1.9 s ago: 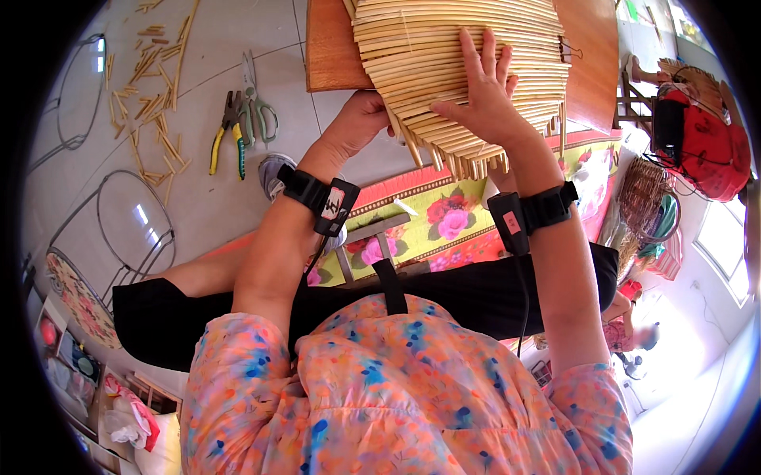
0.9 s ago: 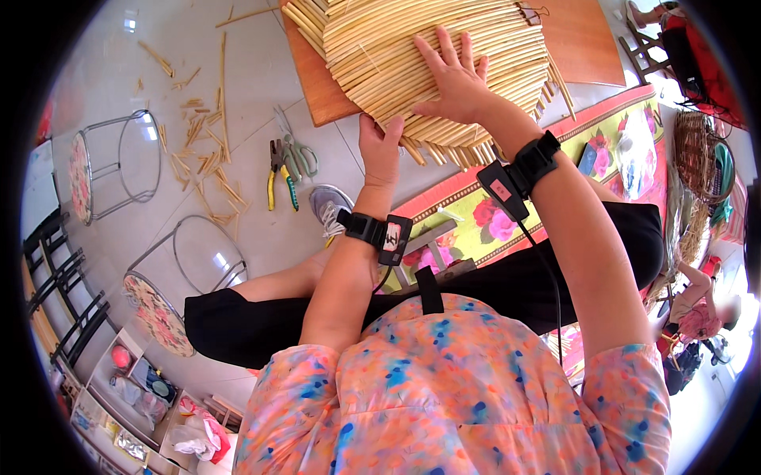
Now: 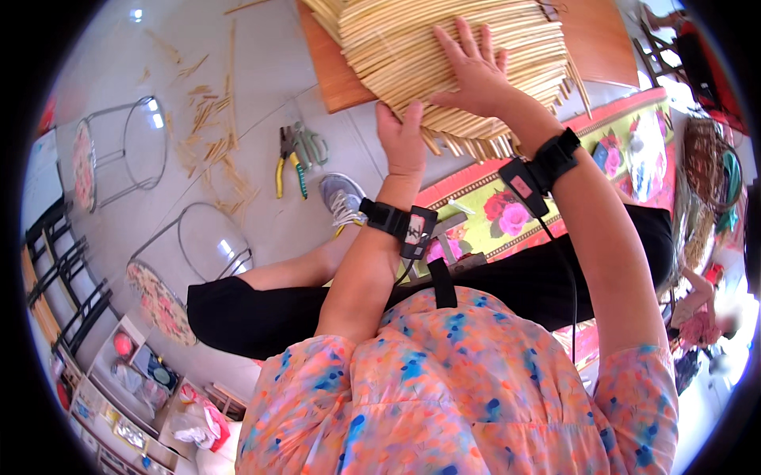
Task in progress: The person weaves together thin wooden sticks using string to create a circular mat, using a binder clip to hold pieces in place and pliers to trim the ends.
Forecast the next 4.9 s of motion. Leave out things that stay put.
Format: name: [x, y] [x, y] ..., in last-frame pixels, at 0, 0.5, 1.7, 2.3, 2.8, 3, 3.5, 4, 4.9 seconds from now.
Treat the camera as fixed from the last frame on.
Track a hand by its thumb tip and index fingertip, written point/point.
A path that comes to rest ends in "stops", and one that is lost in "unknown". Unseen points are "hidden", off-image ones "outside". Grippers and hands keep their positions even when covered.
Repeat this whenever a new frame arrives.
yellow and green pliers: [288, 157] [283, 150] [293, 151] [415, 161] [414, 153] [417, 151] [462, 150] [365, 172] [379, 136]
left hand: [415, 102]/[404, 90] [311, 147]/[293, 152] [290, 187]/[298, 177] [397, 197]/[394, 202] [398, 185]/[406, 178] [409, 178]/[427, 159] [460, 188]/[476, 175] [371, 209]/[364, 169] [360, 184]/[369, 150]

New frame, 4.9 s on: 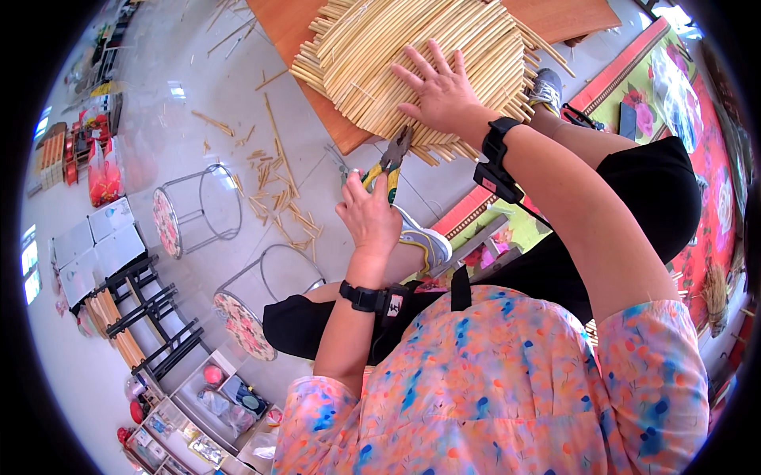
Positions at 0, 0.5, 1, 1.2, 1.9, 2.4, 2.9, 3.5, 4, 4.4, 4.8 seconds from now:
yellow and green pliers: [386, 164] [387, 162] [389, 162] [378, 146] [383, 165] [387, 162] [364, 140] [383, 164] [386, 159] [386, 158] [348, 135]
left hand: [384, 205]/[382, 176] [381, 195]/[382, 182] [385, 203]/[385, 188] [381, 188]/[377, 166] [377, 201]/[380, 178] [379, 197]/[380, 185] [367, 188]/[361, 159] [373, 202]/[377, 177] [375, 195]/[371, 166] [373, 197]/[365, 163] [358, 178]/[334, 138]

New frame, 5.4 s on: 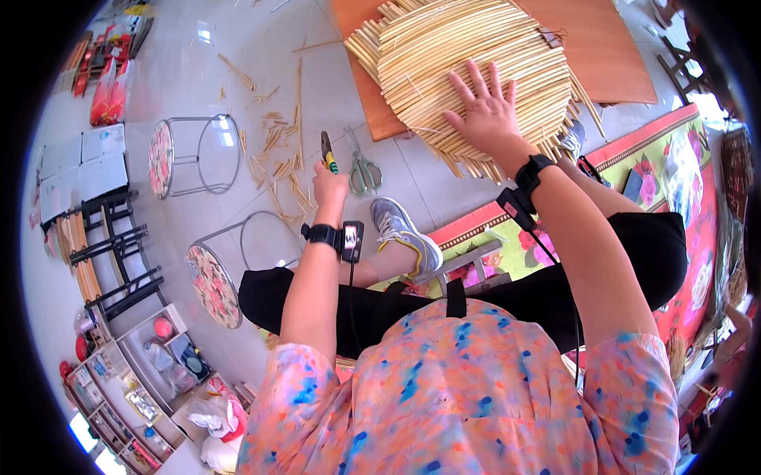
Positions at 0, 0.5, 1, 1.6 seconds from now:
yellow and green pliers: [329, 157] [344, 171] [344, 184] [344, 184]
thin white string: [426, 129] [426, 129] [403, 139] [424, 117]
left hand: [342, 178]/[319, 161] [368, 182]/[354, 172] [423, 147]/[422, 143] [430, 131]/[429, 130]

